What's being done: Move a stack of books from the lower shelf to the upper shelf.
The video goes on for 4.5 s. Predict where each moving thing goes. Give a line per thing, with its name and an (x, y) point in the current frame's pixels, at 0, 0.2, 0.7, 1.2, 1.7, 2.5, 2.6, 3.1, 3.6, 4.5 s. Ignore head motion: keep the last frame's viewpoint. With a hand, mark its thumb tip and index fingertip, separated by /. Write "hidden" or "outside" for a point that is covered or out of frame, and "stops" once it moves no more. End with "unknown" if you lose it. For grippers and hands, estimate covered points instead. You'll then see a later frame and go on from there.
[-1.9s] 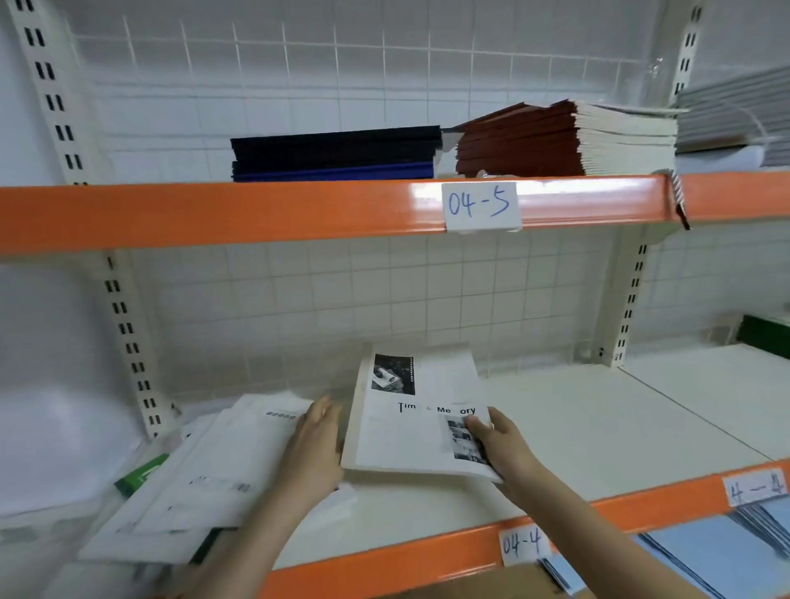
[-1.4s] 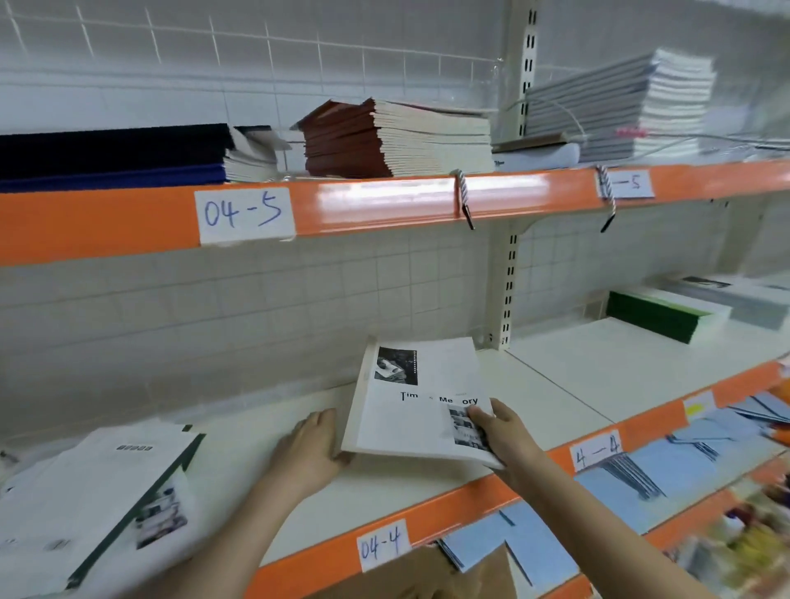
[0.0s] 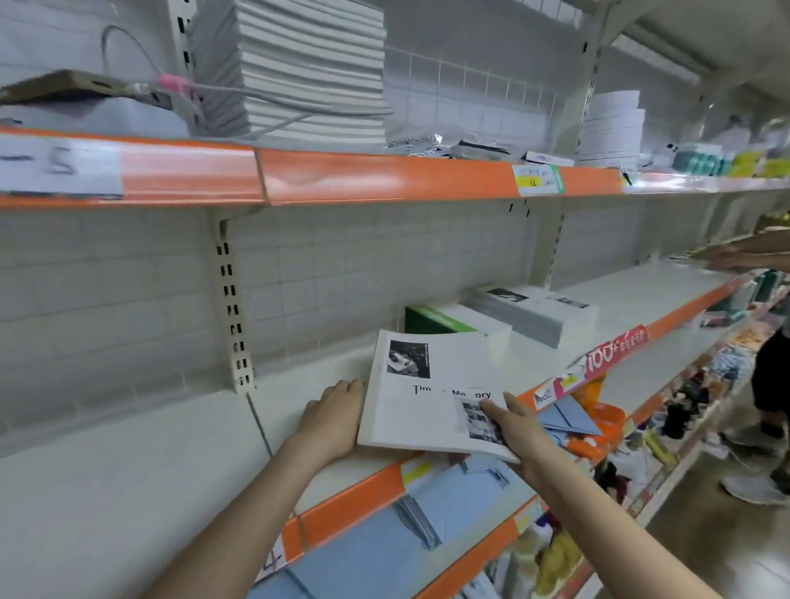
white "Time & Memory" books: (434, 393) (444, 366) (450, 334) (465, 317) (488, 312) (497, 311) (495, 311) (490, 320) stops
left hand: (350, 418)/(361, 392) (376, 383)/(381, 360) (399, 338)/(396, 325) (450, 319)/(444, 302) (506, 313)/(492, 298) (521, 303)/(504, 290) (523, 302)/(506, 288) (528, 307)/(515, 300) (546, 304)/(522, 309) (557, 298)/(534, 295)
right hand: (480, 403)/(475, 403) (486, 368)/(479, 368) (495, 326)/(488, 327) (523, 302)/(515, 302) (557, 284)/(551, 288) (565, 289)/(561, 291) (563, 286)/(556, 291) (555, 287)/(549, 295) (565, 290)/(554, 285) (567, 291)/(547, 287)

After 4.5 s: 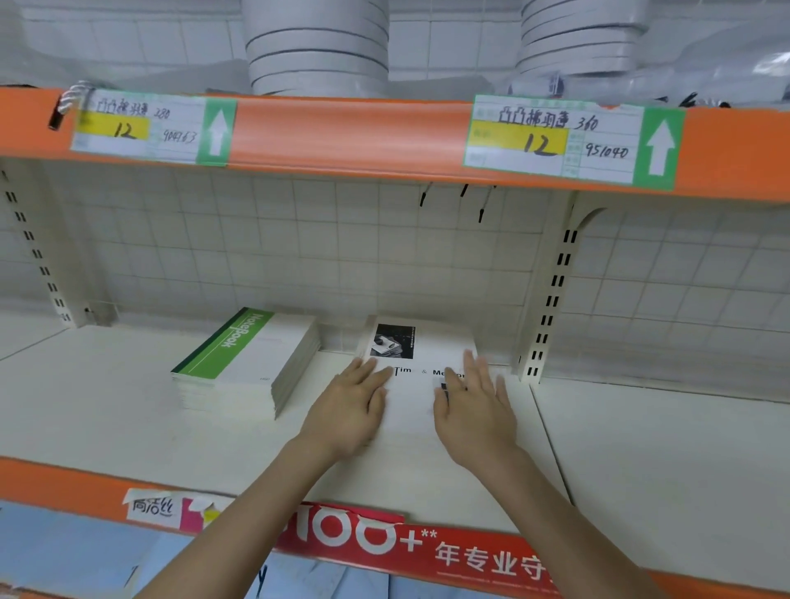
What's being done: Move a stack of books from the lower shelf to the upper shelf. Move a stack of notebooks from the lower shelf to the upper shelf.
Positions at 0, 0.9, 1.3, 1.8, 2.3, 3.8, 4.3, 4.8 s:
white "Time & Memory" books: (417, 377) (439, 373) (439, 373) hidden hidden hidden hidden hidden
left hand: (388, 383)/(390, 361) (222, 391)/(219, 367) outside outside outside outside outside outside
right hand: (439, 380)/(448, 360) (269, 387)/(278, 359) (26, 423)/(49, 383) outside outside outside outside outside

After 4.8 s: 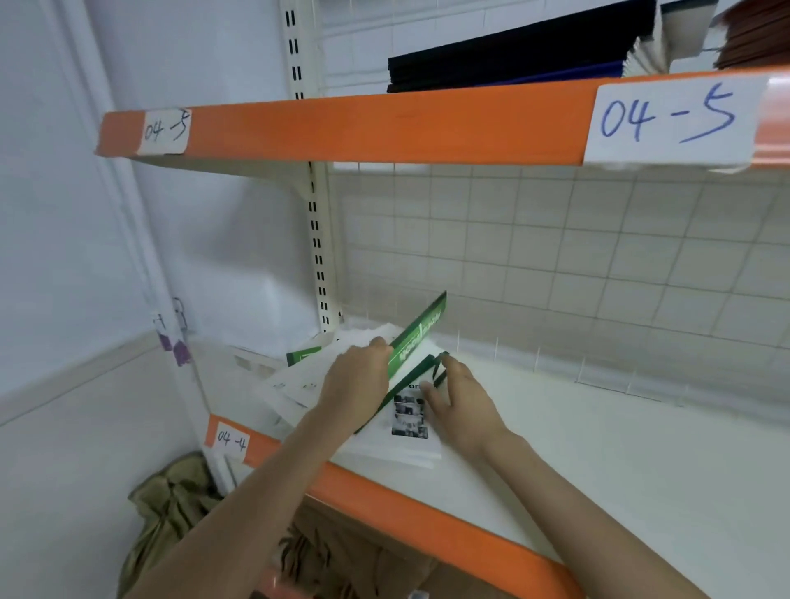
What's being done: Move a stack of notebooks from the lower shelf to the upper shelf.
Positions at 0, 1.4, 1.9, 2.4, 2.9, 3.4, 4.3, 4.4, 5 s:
green and white notebooks: (389, 352) (430, 339) (448, 347) (437, 348) (445, 349) (431, 341) (401, 313) stops
left hand: (380, 346)/(384, 351) (369, 319)/(388, 333) (394, 387)/(361, 367) (362, 327)/(381, 338) (384, 392)/(342, 351) (348, 309)/(352, 338) (353, 322)/(363, 328) (352, 319)/(362, 331) (348, 317)/(360, 335)
right hand: (424, 380)/(435, 355) (463, 357)/(457, 342) (467, 360)/(462, 345) (466, 357)/(469, 344) (463, 363)/(469, 344) (466, 357)/(456, 343) (415, 336)/(413, 321) (414, 338)/(411, 322) (410, 342)/(408, 331)

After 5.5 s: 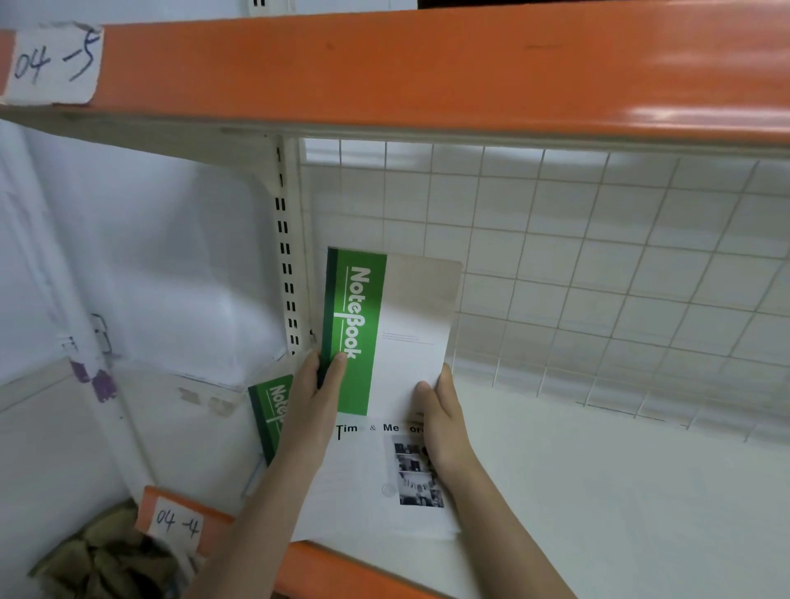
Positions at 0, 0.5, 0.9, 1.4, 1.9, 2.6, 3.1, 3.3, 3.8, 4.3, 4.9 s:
green and white notebooks: (388, 336) (389, 339) (475, 374) (730, 505) outside outside outside outside outside outside outside
left hand: (343, 353)/(352, 362) (353, 353)/(360, 359) (458, 384)/(458, 395) outside/(789, 535) outside outside outside outside outside outside outside
right hand: (419, 387)/(409, 361) (429, 393)/(418, 376) (552, 425)/(531, 422) outside outside outside outside outside outside outside outside

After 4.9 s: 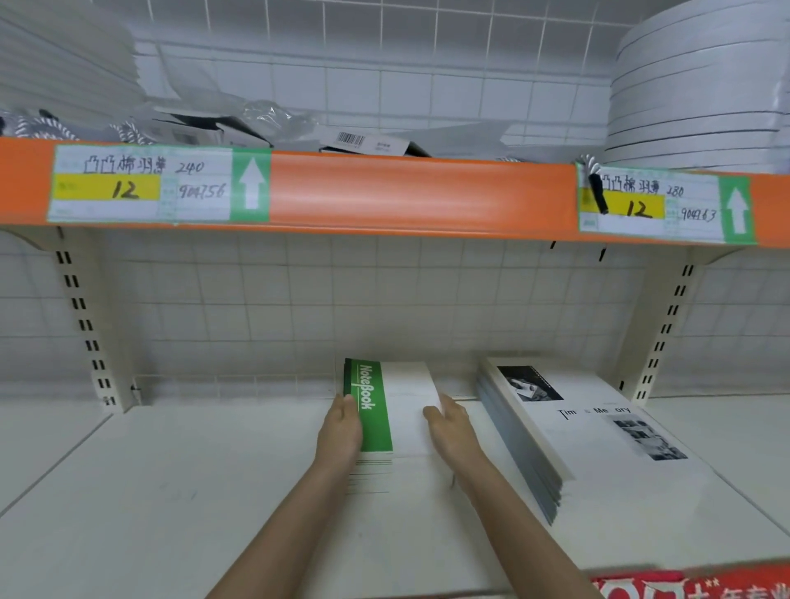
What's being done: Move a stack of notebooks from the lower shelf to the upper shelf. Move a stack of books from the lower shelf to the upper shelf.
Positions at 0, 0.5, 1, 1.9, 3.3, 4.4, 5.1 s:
left hand: (352, 394)/(362, 396) (354, 413)/(358, 396) (329, 401)/(308, 381) outside outside outside outside
right hand: (428, 409)/(423, 394) (421, 415)/(425, 408) (369, 387)/(393, 357) outside outside outside outside

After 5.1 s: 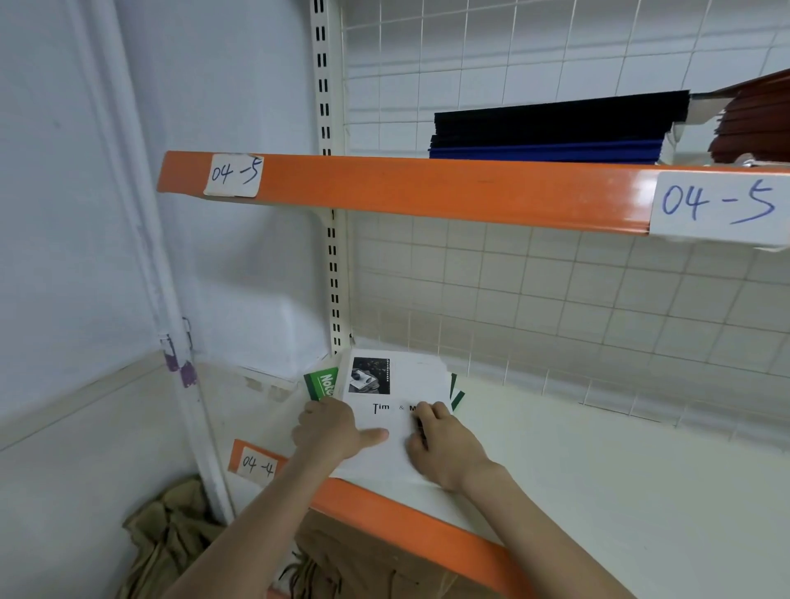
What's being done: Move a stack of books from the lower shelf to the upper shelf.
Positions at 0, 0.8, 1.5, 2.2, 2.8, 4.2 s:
white "Time & Memory" books: (390, 413) (392, 412) (391, 412) (402, 387) (452, 405) outside
left hand: (386, 428)/(323, 412) (387, 430)/(319, 400) (389, 425)/(323, 411) (361, 399)/(344, 384) (369, 405)/(368, 386) outside
right hand: (413, 432)/(416, 414) (413, 433)/(416, 414) (412, 432)/(416, 415) (443, 398)/(438, 412) (500, 424)/(489, 414) outside

